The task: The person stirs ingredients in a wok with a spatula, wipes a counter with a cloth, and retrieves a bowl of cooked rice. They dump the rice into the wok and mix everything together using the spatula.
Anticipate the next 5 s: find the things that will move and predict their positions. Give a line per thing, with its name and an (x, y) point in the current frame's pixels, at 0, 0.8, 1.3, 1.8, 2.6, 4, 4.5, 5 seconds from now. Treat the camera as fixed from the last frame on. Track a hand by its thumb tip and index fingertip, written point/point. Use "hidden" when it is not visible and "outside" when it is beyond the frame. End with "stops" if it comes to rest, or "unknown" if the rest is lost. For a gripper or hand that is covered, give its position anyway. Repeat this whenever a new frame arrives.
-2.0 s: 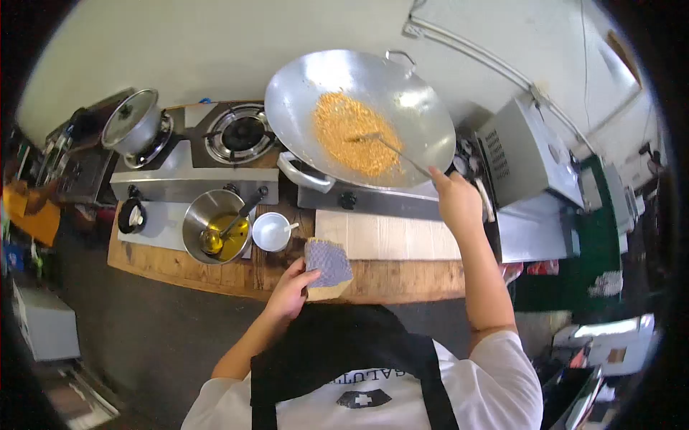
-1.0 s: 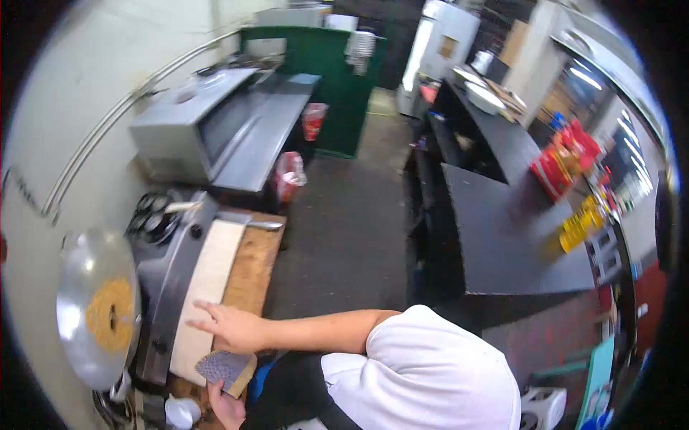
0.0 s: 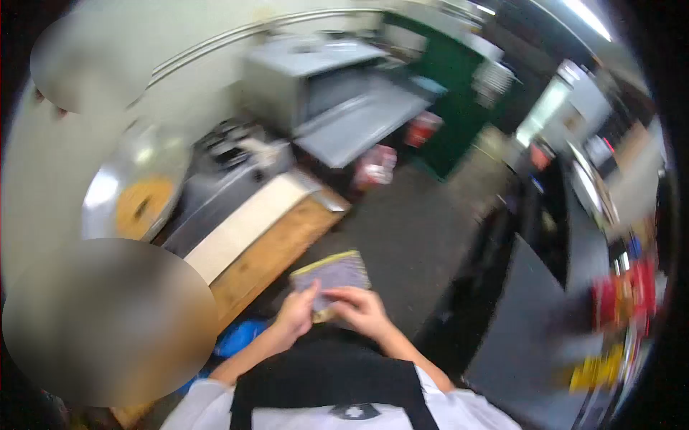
long metal spatula: (149, 211) (149, 211) (145, 195) (121, 176) (130, 201) (154, 188) (156, 181) (153, 175)
gray cloth with yellow edging: (332, 281) (182, 298) (144, 296) (121, 285) (118, 280) stops
left hand: (315, 282)/(324, 280) (163, 300)/(173, 291) (135, 303)/(138, 293) (126, 277)/(127, 279) (127, 266)/(113, 272) (128, 269)/(130, 268) stops
right hand: (334, 306)/(330, 289) (163, 244)/(149, 231) (148, 184)/(146, 184) (128, 182)/(128, 177) (137, 194)/(128, 195) (160, 175)/(150, 173) (165, 172)/(153, 171) (159, 179)/(150, 175)

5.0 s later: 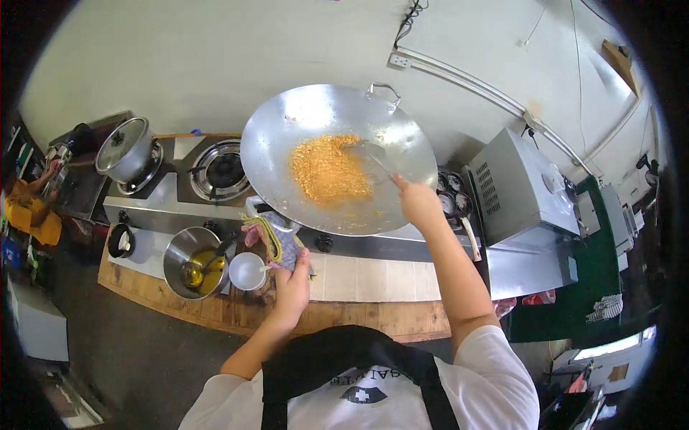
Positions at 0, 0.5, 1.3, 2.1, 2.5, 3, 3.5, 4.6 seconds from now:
long metal spatula: (384, 168) (365, 171) (362, 156) (394, 207) (367, 195) (338, 165) (408, 223) (393, 177)
gray cloth with yellow edging: (274, 240) (275, 240) (351, 301) (339, 296) stops
left hand: (303, 252)/(301, 246) (304, 253)/(299, 245) (332, 295)/(327, 278) (332, 299)/(334, 290) (323, 305)/(325, 298) (318, 313)/(320, 307) (321, 309)/(324, 303) (345, 307)/(353, 290)
right hand: (405, 195)/(397, 179) (402, 201)/(387, 184) (383, 182)/(378, 167) (441, 239)/(430, 216) (407, 222)/(400, 204) (367, 185)/(356, 169) (463, 258)/(452, 232) (436, 208)/(428, 188)

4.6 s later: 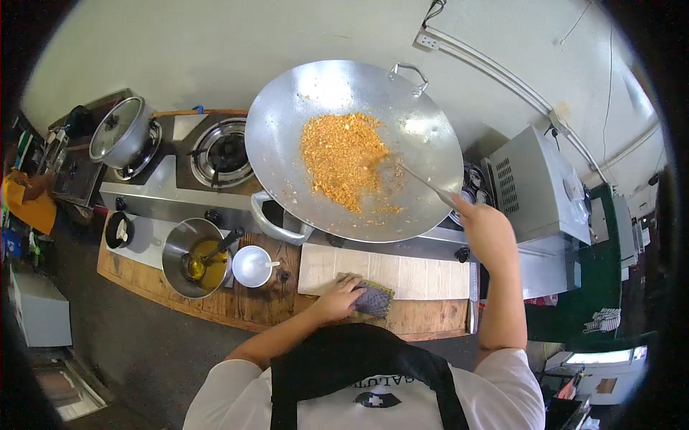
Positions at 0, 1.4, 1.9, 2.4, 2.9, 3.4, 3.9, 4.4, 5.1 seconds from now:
long metal spatula: (422, 180) (408, 151) (389, 141) (430, 199) (444, 216) (442, 218) (442, 217) (440, 216) (435, 233)
left hand: (355, 307)/(364, 289) (325, 302)/(332, 284) (325, 303)/(332, 284) (327, 305)/(334, 287) stops
right hand: (466, 220)/(460, 196) (453, 160)/(459, 161) (435, 159)/(443, 159) (479, 244)/(484, 241) (471, 267)/(478, 263) (468, 269)/(475, 263) (467, 268)/(474, 260) (466, 268)/(473, 261) (470, 290)/(473, 287)

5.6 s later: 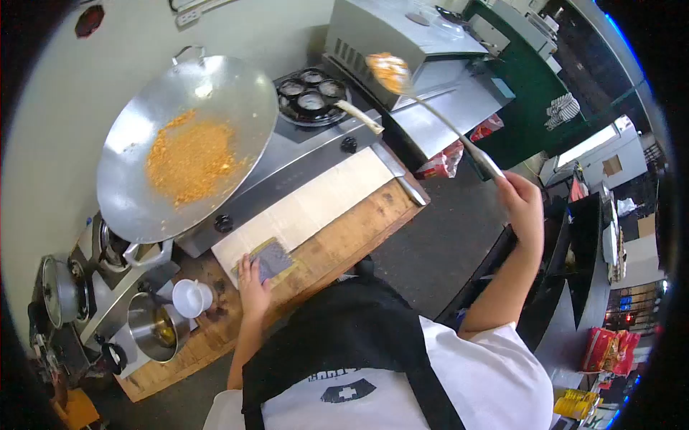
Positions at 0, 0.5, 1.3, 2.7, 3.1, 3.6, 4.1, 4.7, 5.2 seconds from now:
long metal spatula: (445, 121) (511, 171) (464, 181) (277, 98) (222, 145) (189, 130) (237, 159) (239, 153) (239, 153)
gray cloth with yellow edging: (267, 261) (267, 261) (254, 274) (191, 300) (232, 313) (246, 310) (265, 264) (282, 261) (282, 261)
left hand: (265, 281)/(257, 260) (270, 279)/(253, 259) (251, 285)/(240, 287) (187, 315)/(182, 299) (224, 329)/(224, 311) (238, 328)/(239, 312) (255, 290)/(243, 277) (245, 240)/(238, 228) (316, 256)/(310, 243)
right hand: (500, 179)/(497, 178) (522, 191)/(524, 195) (466, 214)/(472, 202) (382, 116)/(358, 94) (268, 127)/(240, 131) (208, 126)/(182, 132) (290, 169)/(261, 152) (616, 282)/(619, 274) (600, 306)/(600, 301)

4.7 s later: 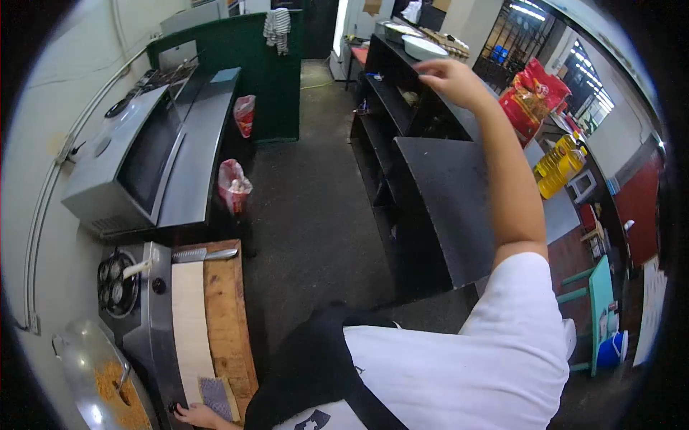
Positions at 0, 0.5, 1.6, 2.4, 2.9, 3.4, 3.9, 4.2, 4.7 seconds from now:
metal bowl of cooked rice: (401, 31) (401, 31) (401, 31) (406, 38) (384, 18) (388, 33) (403, 149) (345, 355) hidden
left hand: (188, 407)/(178, 406) (213, 378)/(202, 376) (314, 87)/(315, 83) (394, 24)/(394, 24) (372, 14)/(377, 16) (382, 21)/(393, 25) (422, 74)/(439, 91) (429, 297)/(426, 332) unknown
right hand: (423, 80)/(417, 69) (459, 102)/(454, 99) (424, 59)/(424, 58) (390, 29)/(392, 30) (382, 26)/(385, 28) (364, 31)/(370, 35) (322, 101)/(322, 116) (265, 243)/(262, 260) (108, 394)/(110, 394)

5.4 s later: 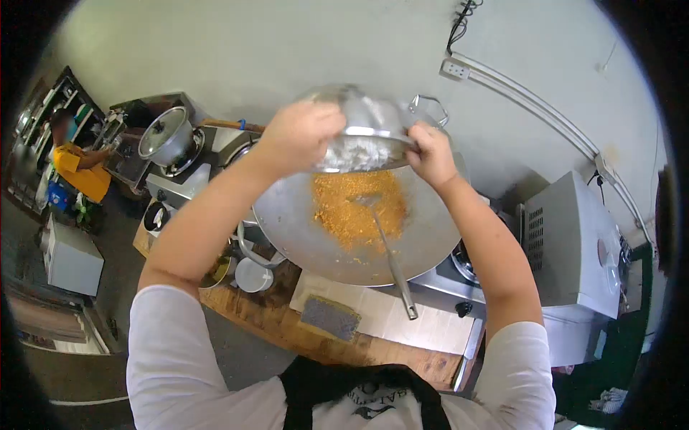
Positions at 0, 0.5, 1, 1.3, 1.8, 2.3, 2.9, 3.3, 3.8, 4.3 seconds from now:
long metal spatula: (386, 246) (386, 246) (386, 246) (386, 246) (386, 246) (406, 246) (386, 223) (390, 211) (424, 226) (421, 235)
metal bowl of cooked rice: (357, 131) (334, 91) (340, 91) (337, 82) (355, 115) (345, 138) (355, 146) (392, 117) (401, 150) (381, 136)
left hand: (319, 131)/(329, 128) (320, 106)/(321, 102) (318, 121)/(320, 116) (325, 99)/(328, 96) (328, 74)/(333, 69) (327, 90)/(332, 88) (341, 112)/(348, 109) (376, 143)/(383, 143) (381, 130)/(390, 132) (374, 90)/(384, 87)
right hand: (413, 145)/(413, 137) (419, 139)/(420, 136) (407, 136)/(405, 130) (416, 126)/(417, 124) (431, 139)/(444, 125) (442, 320)/(450, 284) (384, 317)/(402, 292) (384, 288)/(403, 262) (449, 277)/(454, 248) (461, 305)/(468, 271)

